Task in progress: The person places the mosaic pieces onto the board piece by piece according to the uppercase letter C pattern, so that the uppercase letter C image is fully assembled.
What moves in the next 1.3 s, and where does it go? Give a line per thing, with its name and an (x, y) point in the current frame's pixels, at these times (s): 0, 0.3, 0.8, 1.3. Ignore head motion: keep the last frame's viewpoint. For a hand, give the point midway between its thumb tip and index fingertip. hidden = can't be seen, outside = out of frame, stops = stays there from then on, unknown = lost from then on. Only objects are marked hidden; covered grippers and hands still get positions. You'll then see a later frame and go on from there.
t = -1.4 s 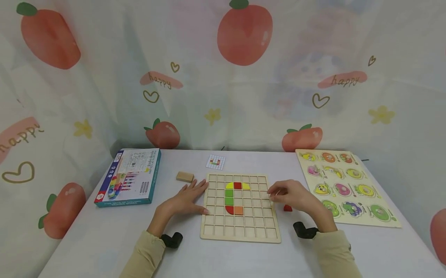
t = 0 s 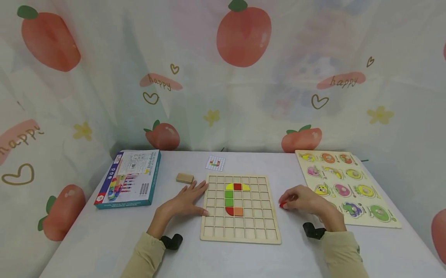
red quarter-circle mosaic piece: (282, 205) (279, 201) (268, 200) (257, 207)
right hand: (289, 204) (285, 201) (274, 198) (263, 204)

